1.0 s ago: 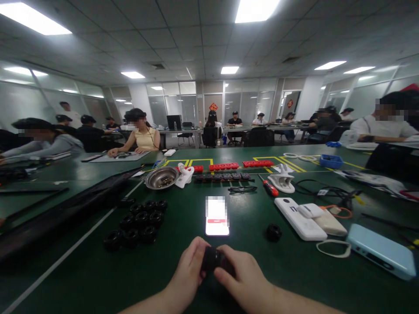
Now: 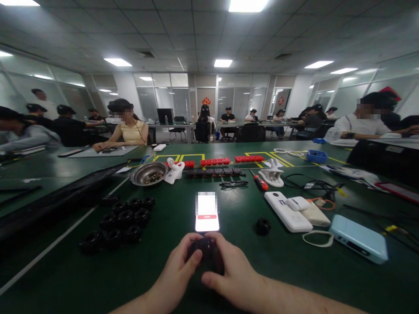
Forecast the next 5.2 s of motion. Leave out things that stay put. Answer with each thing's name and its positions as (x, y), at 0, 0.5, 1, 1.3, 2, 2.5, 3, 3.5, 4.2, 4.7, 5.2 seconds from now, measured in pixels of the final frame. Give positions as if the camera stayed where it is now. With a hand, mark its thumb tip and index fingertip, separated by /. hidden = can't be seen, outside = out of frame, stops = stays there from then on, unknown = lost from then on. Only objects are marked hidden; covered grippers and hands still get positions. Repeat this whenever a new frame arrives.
left hand: (203, 248)/(206, 243) (200, 242)/(203, 243) (206, 249)/(206, 242) (207, 253)/(205, 244) (205, 243)/(202, 239) (204, 245)/(202, 237) (204, 245)/(205, 240) (203, 243)/(205, 240) stops
right hand: (202, 273)/(204, 242) (207, 257)/(206, 242) (207, 252)/(211, 248) (207, 255)/(208, 250) (209, 257)/(207, 240) (208, 252)/(210, 246) (209, 252)/(209, 247) (209, 253)/(211, 248) (209, 255)/(206, 240) (210, 258)/(205, 240) (211, 254)/(207, 242)

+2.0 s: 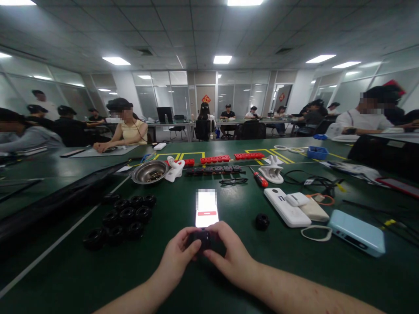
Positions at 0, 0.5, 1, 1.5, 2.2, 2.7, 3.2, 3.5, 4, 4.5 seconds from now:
right hand: (208, 251)/(206, 235) (208, 246)/(210, 241) (208, 246)/(208, 242) (208, 247)/(210, 242) (208, 249)/(205, 236) (209, 253)/(205, 235) (210, 249)/(207, 237) (210, 241)/(209, 238) (209, 246)/(208, 236) (208, 249)/(207, 236)

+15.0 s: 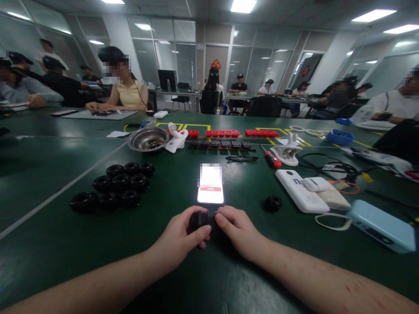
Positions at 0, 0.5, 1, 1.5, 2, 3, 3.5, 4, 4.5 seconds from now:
left hand: (211, 226)/(210, 217) (211, 224)/(209, 214) (211, 224)/(210, 215) (210, 222)/(209, 215) (210, 221)/(208, 213) stops
right hand: (214, 215)/(223, 231) (216, 213)/(223, 231) (216, 213)/(225, 229) (216, 216)/(216, 226) (212, 218)/(215, 227) (210, 221)/(214, 223) (212, 221)/(215, 224) (211, 220)/(214, 223) (210, 222)/(218, 229)

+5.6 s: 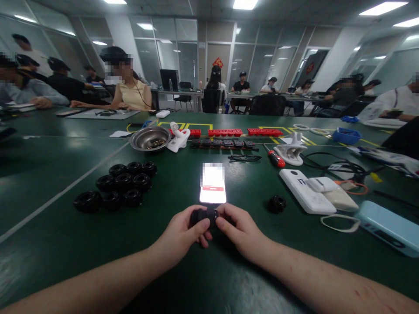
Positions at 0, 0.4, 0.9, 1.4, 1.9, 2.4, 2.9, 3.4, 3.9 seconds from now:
right hand: (215, 218)/(218, 225) (220, 211)/(226, 231) (219, 215)/(224, 234) (217, 217)/(215, 227) (216, 219)/(220, 229) (216, 218)/(221, 228) (219, 214)/(222, 234) stops

